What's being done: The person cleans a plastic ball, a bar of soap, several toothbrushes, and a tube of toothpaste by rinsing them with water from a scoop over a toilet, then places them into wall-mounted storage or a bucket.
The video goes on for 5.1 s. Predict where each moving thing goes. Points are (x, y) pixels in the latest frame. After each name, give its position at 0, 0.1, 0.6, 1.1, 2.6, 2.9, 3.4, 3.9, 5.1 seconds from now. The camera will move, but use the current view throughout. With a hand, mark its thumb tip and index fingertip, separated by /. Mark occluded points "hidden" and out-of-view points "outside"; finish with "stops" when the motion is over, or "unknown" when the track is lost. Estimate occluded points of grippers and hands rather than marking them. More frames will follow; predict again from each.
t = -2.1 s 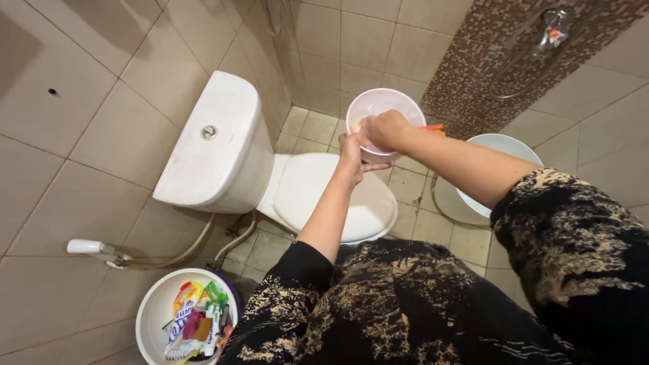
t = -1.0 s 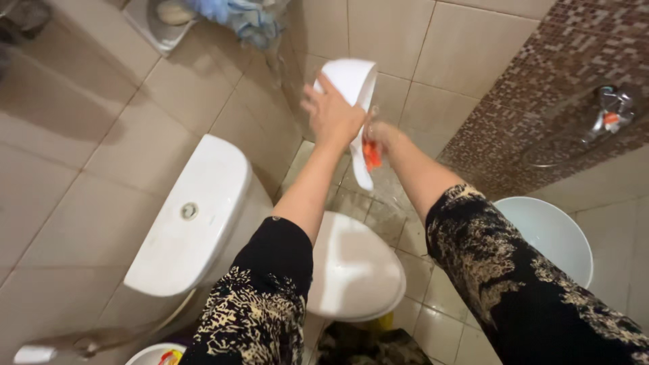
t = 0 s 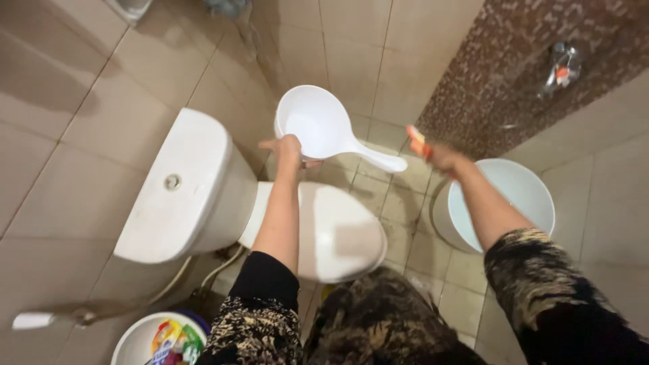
white plastic water scoop: (316, 124) (318, 141) (288, 222) (305, 253) (416, 180) (476, 187) (474, 191) (509, 167) (315, 56)
bunch of orange toothbrushes: (426, 151) (439, 126) (409, 184) (426, 236) (503, 306) (518, 287) (531, 302) (544, 302) (358, 120)
left hand: (296, 142)/(263, 145) (300, 158)/(283, 159) (293, 226)/(276, 225) (307, 257)/(294, 269) (404, 221)/(399, 218) (457, 218)/(452, 204) (460, 213)/(457, 213) (471, 199)/(469, 199) (327, 110)/(314, 100)
right hand: (433, 151)/(424, 142) (435, 126)/(426, 114) (404, 195)/(402, 181) (419, 243)/(419, 237) (491, 300)/(489, 296) (507, 281)/(506, 280) (522, 294)/(527, 288) (536, 291)/(533, 293) (361, 107)/(355, 105)

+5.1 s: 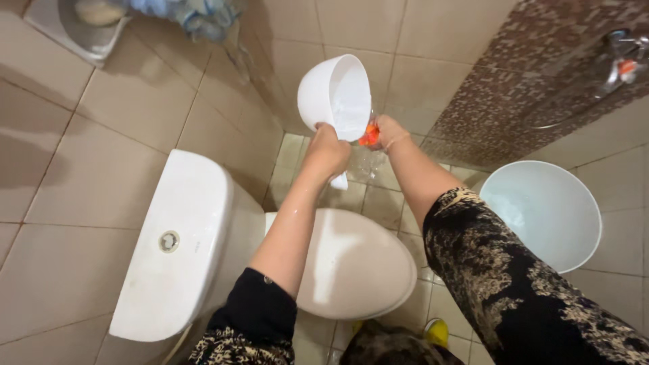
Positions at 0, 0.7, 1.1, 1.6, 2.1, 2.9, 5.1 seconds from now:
white plastic water scoop: (335, 98) (329, 86) (316, 166) (321, 240) (318, 242) (309, 219) (309, 219)
bunch of orange toothbrushes: (370, 134) (377, 133) (415, 107) (471, 123) (514, 209) (629, 274) hidden
left hand: (340, 142)/(320, 128) (338, 141)/(308, 112) (320, 197)/(321, 199) (329, 264)/(332, 266) (326, 271)/(313, 270) (521, 271)/(550, 279) outside
right hand: (372, 118)/(365, 116) (364, 130)/(366, 131) (403, 112)/(403, 112) (447, 125)/(444, 120) (497, 223)/(495, 213) (616, 269)/(589, 247) unknown

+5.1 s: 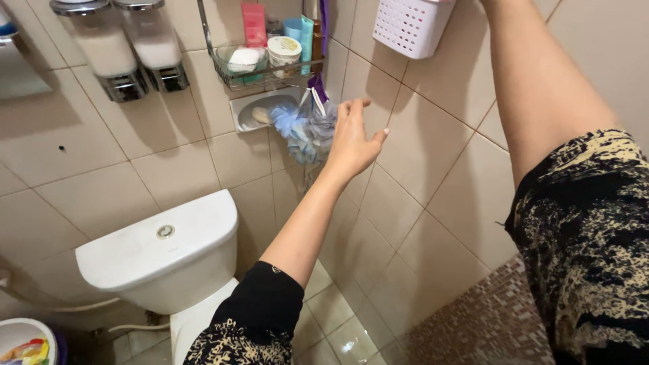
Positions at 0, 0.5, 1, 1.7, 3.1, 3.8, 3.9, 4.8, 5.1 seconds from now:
left hand: (385, 131)/(366, 99) (373, 138)/(361, 117) (373, 170)/(360, 150) (320, 316)/(299, 291) outside outside outside outside outside

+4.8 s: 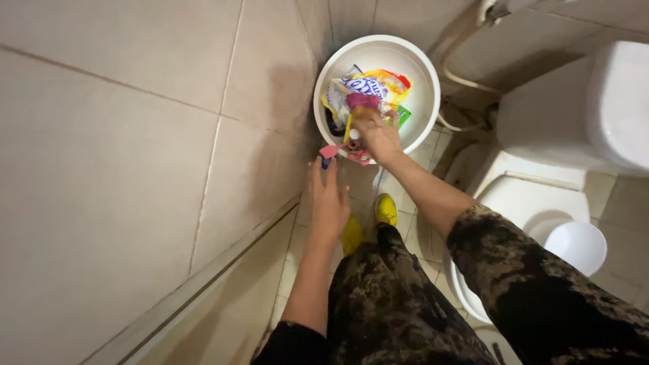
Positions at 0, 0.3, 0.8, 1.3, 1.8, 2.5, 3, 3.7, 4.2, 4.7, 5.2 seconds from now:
white plastic water scoop: (575, 248) (575, 248) (575, 248) (558, 304) outside outside outside (580, 360) (557, 300) (603, 304) (603, 304)
white and green toothpaste tube: (363, 130) (390, 156) (416, 218) (487, 306) outside outside outside (518, 305) (508, 268) (532, 248) (587, 271)
left hand: (346, 189)/(332, 160) (378, 182)/(368, 174) (438, 236)/(443, 223) (538, 338)/(528, 330) outside outside outside (565, 335)/(552, 327) (550, 283)/(539, 282) (570, 252)/(558, 258) (623, 296)/(622, 291)
right hand: (359, 139)/(352, 126) (402, 179)/(400, 161) (512, 279)/(545, 268) (530, 309)/(524, 311) outside outside outside (518, 364)/(505, 353) (497, 313)/(506, 313) (548, 275)/(549, 271) (641, 287)/(620, 283)

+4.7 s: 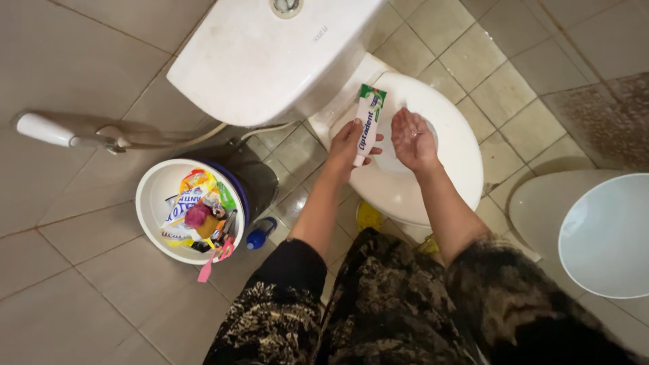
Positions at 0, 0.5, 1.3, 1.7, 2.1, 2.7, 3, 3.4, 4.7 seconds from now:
white plastic water scoop: (414, 144) (414, 144) (414, 144) (399, 141) (399, 141) (388, 144) (437, 166) outside hidden
white and green toothpaste tube: (366, 124) (422, 74) (394, 148) (395, 145) (395, 145) (468, 131) (517, 141) outside hidden
left hand: (358, 120)/(369, 124) (432, 93)/(434, 82) (380, 170)/(365, 155) (383, 169)/(383, 172) (395, 169)/(400, 172) (395, 174)/(390, 176) (422, 185)/(417, 186) (542, 192)/(534, 193) outside
right hand: (401, 124)/(402, 114) (435, 63)/(432, 68) (385, 147)/(398, 139) (383, 146)/(384, 147) (390, 153)/(390, 144) (465, 125)/(463, 115) (520, 140)/(519, 131) outside unknown

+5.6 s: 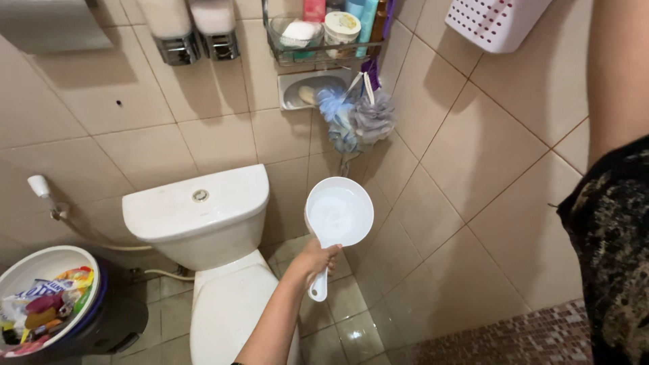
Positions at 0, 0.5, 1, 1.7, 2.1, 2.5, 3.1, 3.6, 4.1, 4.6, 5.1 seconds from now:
white plastic water scoop: (339, 214) (297, 256) (233, 336) outside outside (142, 350) (179, 319) outside stops
left hand: (341, 247)/(336, 250) (329, 276)/(326, 275) (298, 335)/(298, 334) outside outside outside outside outside outside stops

